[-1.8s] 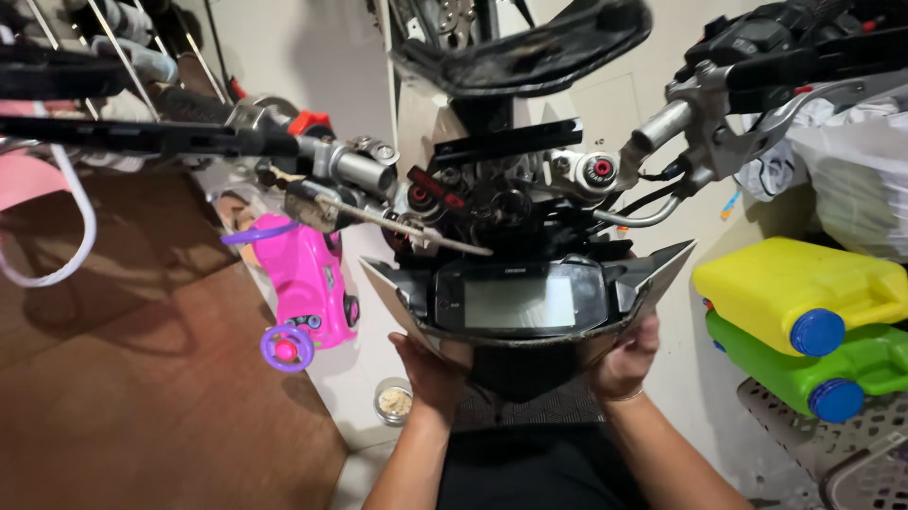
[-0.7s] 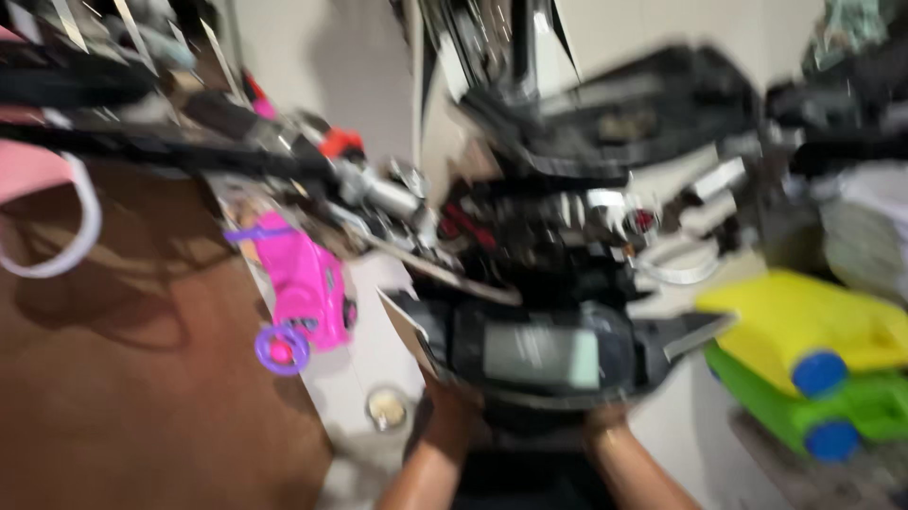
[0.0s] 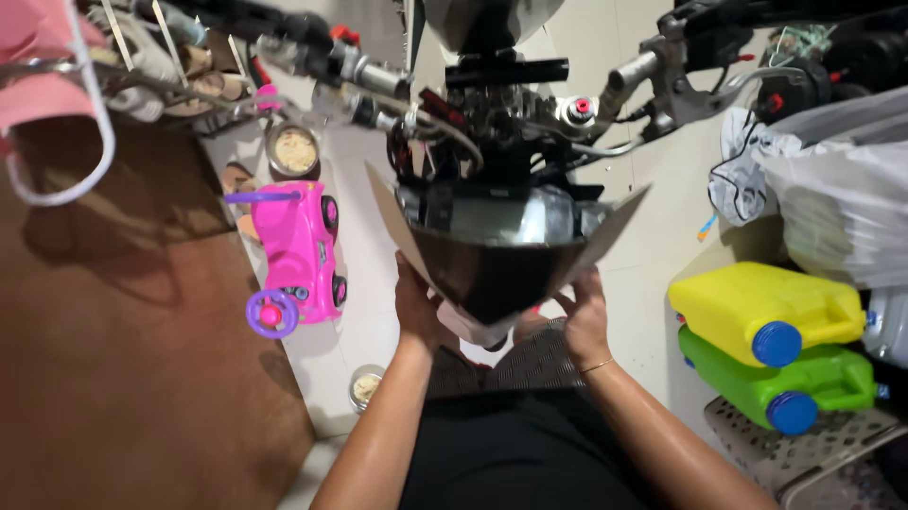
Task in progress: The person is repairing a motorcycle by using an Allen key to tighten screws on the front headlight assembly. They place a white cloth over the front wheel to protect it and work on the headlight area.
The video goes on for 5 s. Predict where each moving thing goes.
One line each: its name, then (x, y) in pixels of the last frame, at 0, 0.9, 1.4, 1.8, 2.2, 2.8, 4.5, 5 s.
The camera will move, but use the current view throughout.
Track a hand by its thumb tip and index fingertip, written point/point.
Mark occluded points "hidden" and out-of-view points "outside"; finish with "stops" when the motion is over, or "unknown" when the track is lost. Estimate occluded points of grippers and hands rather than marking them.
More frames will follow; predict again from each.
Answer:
motorcycle headlight assembly with white cowl: (497, 276) (432, 268) (432, 268) (432, 268) (432, 268) (432, 268) hidden hidden
left hand: (396, 262)/(424, 250) (437, 372)/(408, 349) (466, 401)/(427, 377) (467, 334)/(430, 320) (465, 330)/(431, 321) (488, 339)/(463, 330) unknown
right hand: (571, 281)/(565, 266) (509, 372)/(518, 332) (511, 394)/(527, 352) (514, 340)/(518, 317) (511, 338)/(516, 329) (507, 328)/(510, 312) (452, 265)/(444, 257) (449, 254)/(439, 238)

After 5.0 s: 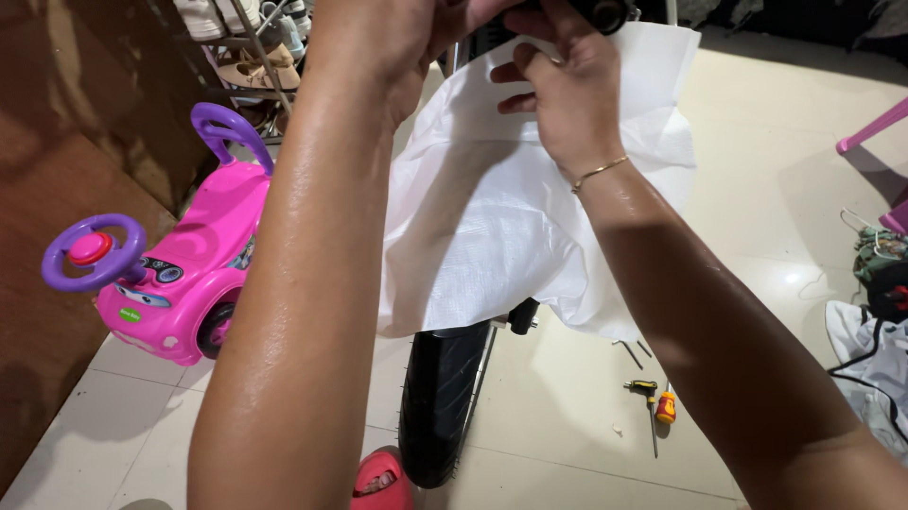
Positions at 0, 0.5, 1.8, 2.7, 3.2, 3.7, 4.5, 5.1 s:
right hand: (527, 52)/outside (516, 74)/outside (672, 328)/(669, 327) (614, 380)/(613, 375) (698, 340)/(695, 322) (694, 326)/(691, 321) (649, 300)/(646, 296) (556, 386)/(556, 385)

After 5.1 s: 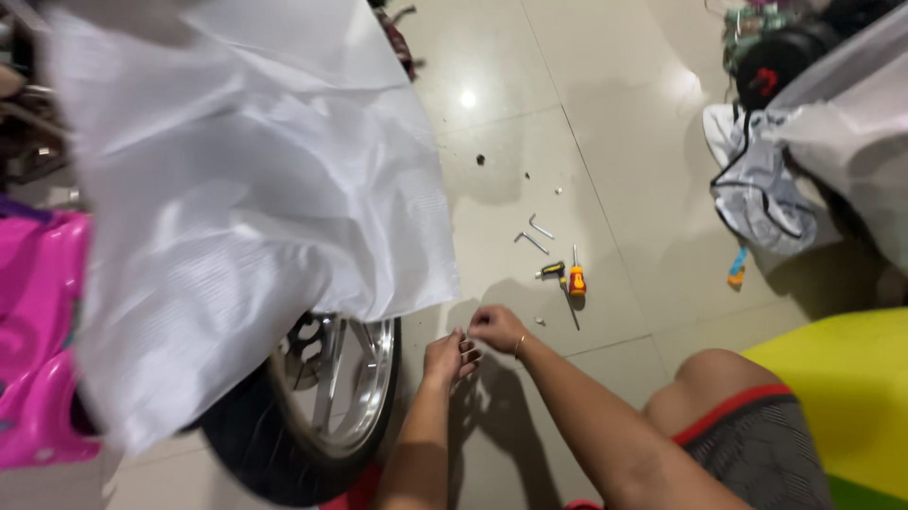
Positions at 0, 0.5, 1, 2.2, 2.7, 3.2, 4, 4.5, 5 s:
small dark screw: hidden hidden hidden (318, 292) (323, 264) hidden hidden hidden hidden
left hand: (464, 332)/(474, 339) (455, 348)/(456, 345) (462, 330)/(462, 324) outside (68, 507)/(106, 454) outside outside outside outside
right hand: (469, 330)/(470, 327) (476, 332)/(467, 332) (471, 299)/(470, 297) outside outside outside outside outside outside

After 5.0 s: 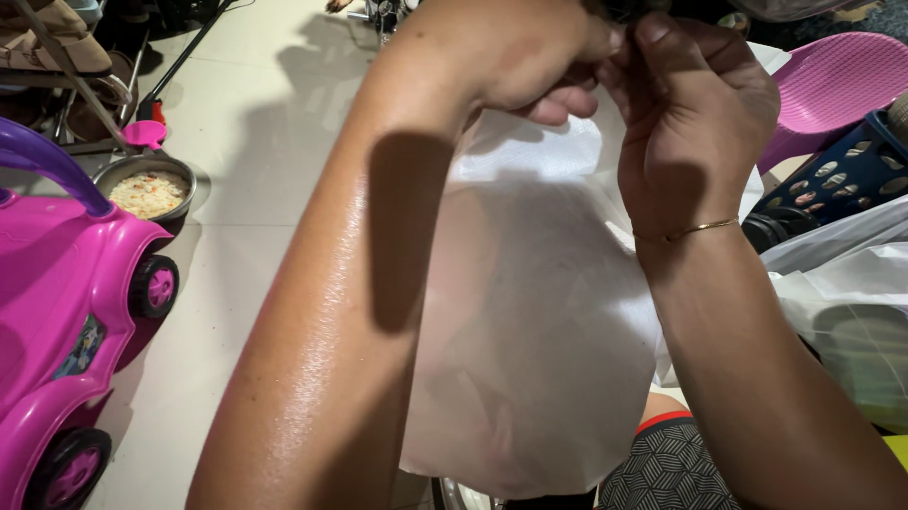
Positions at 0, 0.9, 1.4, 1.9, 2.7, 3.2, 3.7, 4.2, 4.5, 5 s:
left hand: (600, 39)/(594, 80) (609, 20)/(611, 29) outside/(613, 56) outside/(598, 4) outside/(633, 19) outside/(630, 7) unknown
right hand: (667, 27)/(664, 30) (661, 32)/(651, 26) (663, 24)/(638, 31) (668, 22)/(635, 11) (680, 8)/(648, 9) outside/(642, 10) (649, 2)/(619, 15) (671, 13)/(628, 18) (679, 4)/(617, 32) (658, 19)/(642, 15)

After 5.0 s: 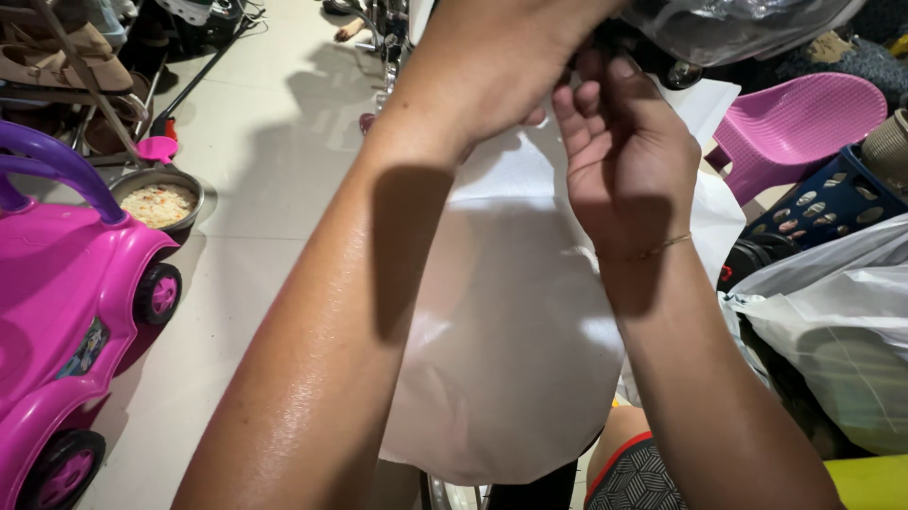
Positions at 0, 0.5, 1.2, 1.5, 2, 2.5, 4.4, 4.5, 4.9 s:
left hand: outside/(595, 35) outside/(590, 106) outside/(615, 37) (601, 10)/(605, 59) (587, 30)/(598, 46) (594, 35)/(591, 30) unknown
right hand: (633, 60)/(619, 56) (626, 62)/(599, 58) (641, 30)/(623, 28) (639, 25)/(628, 22) (627, 30)/(609, 19) (619, 18)/(609, 9) (589, 328)/(589, 329) (589, 332)/(589, 336) (624, 322)/(619, 320)

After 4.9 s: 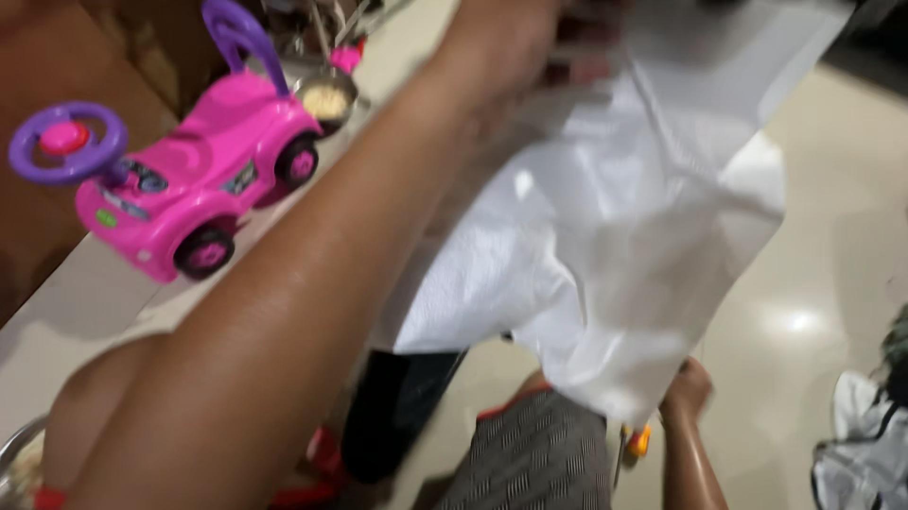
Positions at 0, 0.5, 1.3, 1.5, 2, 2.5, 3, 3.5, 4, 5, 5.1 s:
silver L-shaped Allen key: hidden hidden outside outside outside outside outside outside (675, 25) outside outside
right hand: (673, 368)/(670, 365) (759, 146)/(775, 127) outside outside outside/(622, 7) outside outside outside (681, 19)/(671, 37) outside outside

